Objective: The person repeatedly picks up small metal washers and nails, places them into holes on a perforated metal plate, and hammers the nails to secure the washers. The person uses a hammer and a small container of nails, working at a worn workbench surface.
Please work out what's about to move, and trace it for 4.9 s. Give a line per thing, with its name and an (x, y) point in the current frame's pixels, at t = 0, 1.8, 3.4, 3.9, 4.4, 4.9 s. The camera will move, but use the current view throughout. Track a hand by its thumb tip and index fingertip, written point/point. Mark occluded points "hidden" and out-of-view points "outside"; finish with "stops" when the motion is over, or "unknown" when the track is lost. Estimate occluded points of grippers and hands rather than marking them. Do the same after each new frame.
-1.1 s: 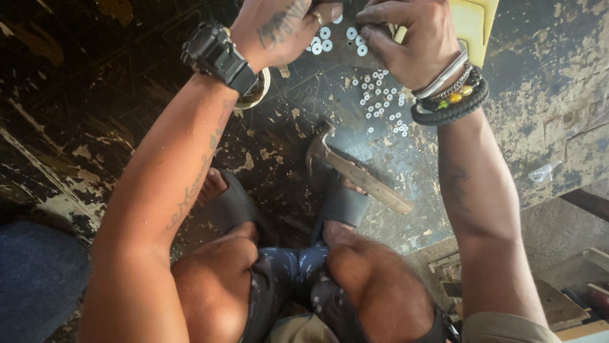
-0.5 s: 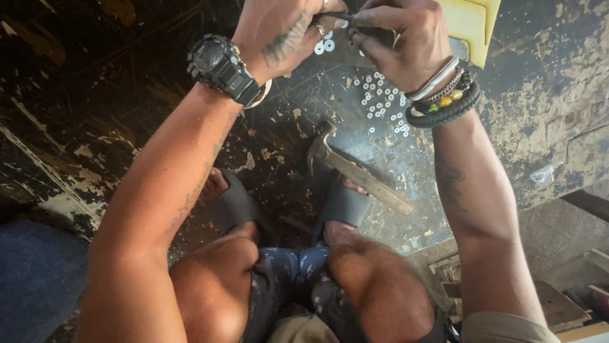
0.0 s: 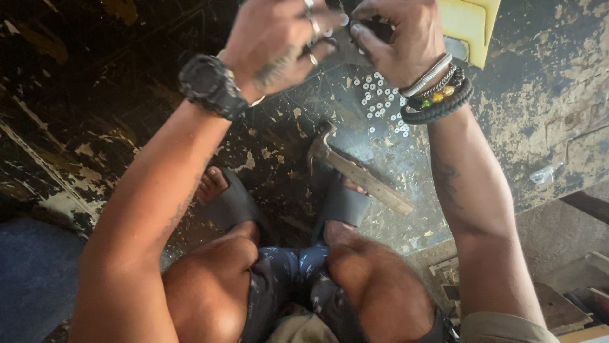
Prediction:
claw hammer with wooden handle: (354, 173) (354, 173) (354, 173) (347, 163) stops
long steel nail: (344, 17) (329, 5) hidden hidden outside (367, 21)
left hand: (323, 40)/(332, 27) (339, 13)/outside outside/(338, 14) outside (368, 21)/outside (359, 39)/(359, 19)
right hand: (363, 30)/(362, 22) (374, 22)/(375, 19) (355, 175)/(357, 151) (341, 176)/(349, 157) stops

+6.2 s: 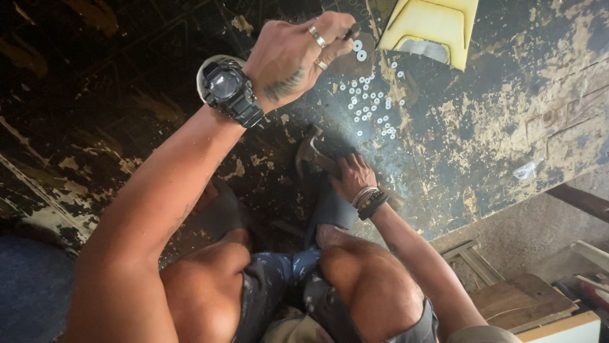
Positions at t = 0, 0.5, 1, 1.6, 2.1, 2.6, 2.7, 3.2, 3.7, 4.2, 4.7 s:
claw hammer with wooden handle: (332, 167) (332, 167) (332, 167) (337, 169) (338, 169) (340, 177) (350, 185) outside (485, 92) (432, 101) (413, 95)
long steel nail: (351, 32) (346, 30) (346, 32) (347, 28) (350, 34) (355, 47) (356, 45) (358, 44) (355, 46) (356, 42) (342, 31)
left hand: (343, 46)/(346, 26) (343, 43)/(341, 24) (332, 47)/(336, 26) (333, 40)/(338, 22) (340, 48)/(344, 23) (344, 53)/(347, 37) (348, 54)/(354, 37) (336, 53)/(357, 36) (345, 58)/(350, 38) (342, 40)/(355, 34) (344, 37)/(343, 22)
right hand: (331, 178)/(339, 158) (331, 177)/(338, 157) (331, 178)/(339, 160) (337, 180)/(345, 163) (336, 181)/(346, 165) (340, 195)/(346, 168) (356, 205)/(356, 177) (492, 165)/(542, 111) (472, 135)/(529, 69) (428, 129)/(457, 70) (412, 124)/(433, 69)

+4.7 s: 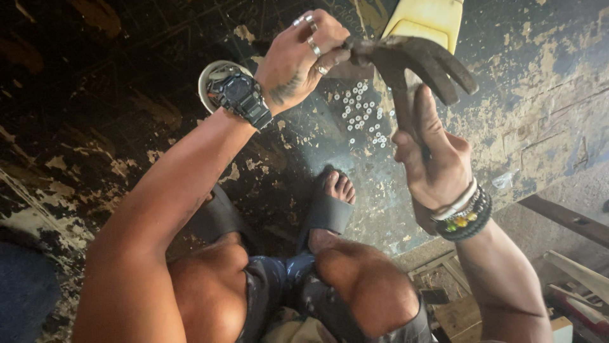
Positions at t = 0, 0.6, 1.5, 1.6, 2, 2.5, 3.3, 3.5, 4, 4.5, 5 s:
claw hammer with wooden handle: (407, 107) (382, 98) (402, 160) (401, 159) (394, 160) (391, 164) (389, 166) (388, 166) (385, 167) (409, 151) (423, 129)
long steel nail: (344, 46) (342, 38) (319, 20) (316, 17) (305, 8) (343, 8) (349, 15) (348, 15) (351, 18) (361, 44) (362, 48)
left hand: (345, 52)/(345, 38) (338, 44)/(339, 31) (326, 87)/(327, 87) (313, 50)/(314, 54) (298, 25)/(304, 43) (351, 12)/(344, 16) (347, 27)/(340, 27) (339, 29)/(341, 30) (348, 31)/(339, 37) (347, 60)/(346, 50) (344, 56)/(353, 44)
right hand: (406, 134)/(425, 84) (383, 130)/(399, 82) (396, 177)/(417, 143) (396, 177)/(417, 142) (388, 178)/(409, 144) (385, 178)/(405, 144) (382, 180)/(403, 147) (382, 180)/(403, 147) (380, 182)/(399, 148) (406, 167)/(427, 129) (415, 154)/(446, 108)

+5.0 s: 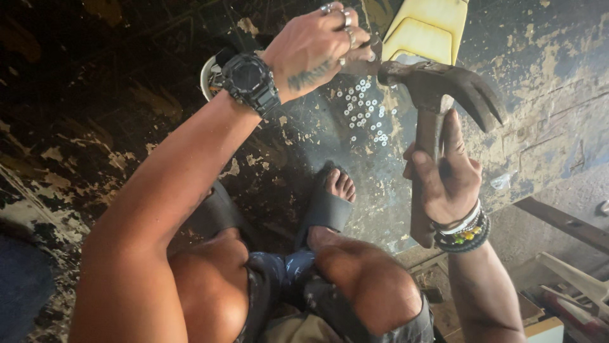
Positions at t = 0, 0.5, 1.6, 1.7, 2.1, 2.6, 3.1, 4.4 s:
claw hammer with wooden handle: (430, 126) (434, 87) (349, 184) (346, 189) (346, 189) (346, 189) (323, 182) (323, 179)
long steel nail: (368, 44) (366, 44) (328, 153) (331, 149) (359, 135) (328, 143) (319, 37) (342, 48)
left hand: (350, 51)/(359, 39) (358, 57)/(347, 53) (338, 165)/(327, 166) (336, 160)/(326, 161) (346, 137)/(324, 157) (328, 150)/(331, 151) (325, 47)/(328, 61) (342, 58)/(340, 50)
right hand: (419, 152)/(452, 106) (434, 122)/(455, 61) (341, 156)/(324, 148) (342, 151)/(328, 149) (386, 123)/(371, 132) (356, 148)/(353, 154) (328, 172)/(338, 161) (327, 198)/(332, 173)

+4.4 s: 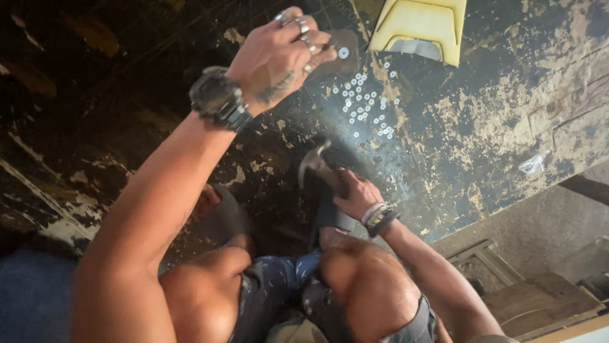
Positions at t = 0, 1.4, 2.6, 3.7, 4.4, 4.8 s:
claw hammer with wooden handle: (331, 178) (393, 80) (435, 90) (437, 93) (468, 87) (413, 94)
long steel nail: (325, 46) (323, 25) (348, 36) (341, 33) (330, 37) (336, 60)
left hand: (326, 56)/(323, 48) (331, 40)/(324, 34) (346, 49)/(346, 37) (340, 49)/(333, 45) (319, 51)/(323, 46) (337, 70)/(333, 60)
right hand: (337, 196)/(340, 171) (387, 118)/(404, 60) (426, 115)/(456, 66) (427, 119)/(457, 66) (448, 137)/(492, 70) (411, 126)/(420, 74)

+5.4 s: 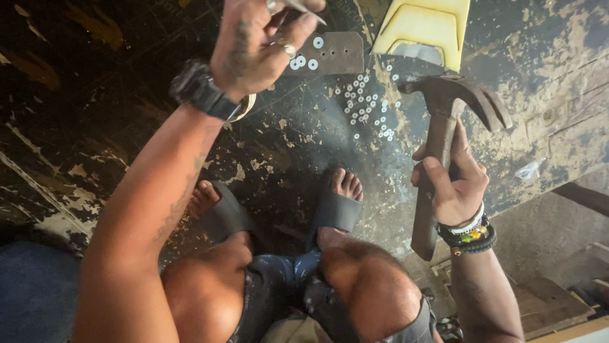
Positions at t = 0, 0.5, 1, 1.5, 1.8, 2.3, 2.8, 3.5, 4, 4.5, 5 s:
claw hammer with wooden handle: (441, 141) (433, 136) (431, 137) (429, 130) (430, 125) (414, 93) (339, 170) (336, 183) (336, 183) (333, 171) (386, 144)
long steel nail: (304, 10) (302, 45) (307, 42) (339, 34) (342, 39) (338, 47) (336, 47) (338, 52) (354, 59) (304, 32) (318, 27)
left hand: (309, 14)/(314, 15) (315, 63)/(313, 60) (316, 58)/(312, 59) (334, 55)/(332, 47) (329, 57)/(338, 51) (335, 59)/(337, 54) (333, 61)/(336, 40) (325, 82)/(325, 44) (340, 82)/(341, 55) (320, 44)/(329, 51) (326, 45)/(310, 49)
right hand: (432, 159)/(451, 116) (424, 154)/(446, 111) (422, 155)/(443, 113) (420, 150)/(442, 105) (421, 145)/(443, 98) (426, 140)/(425, 112) (343, 186)/(339, 165) (345, 47)/(345, 45) (352, 66)/(353, 60) (334, 188)/(343, 164) (377, 172)/(386, 152)

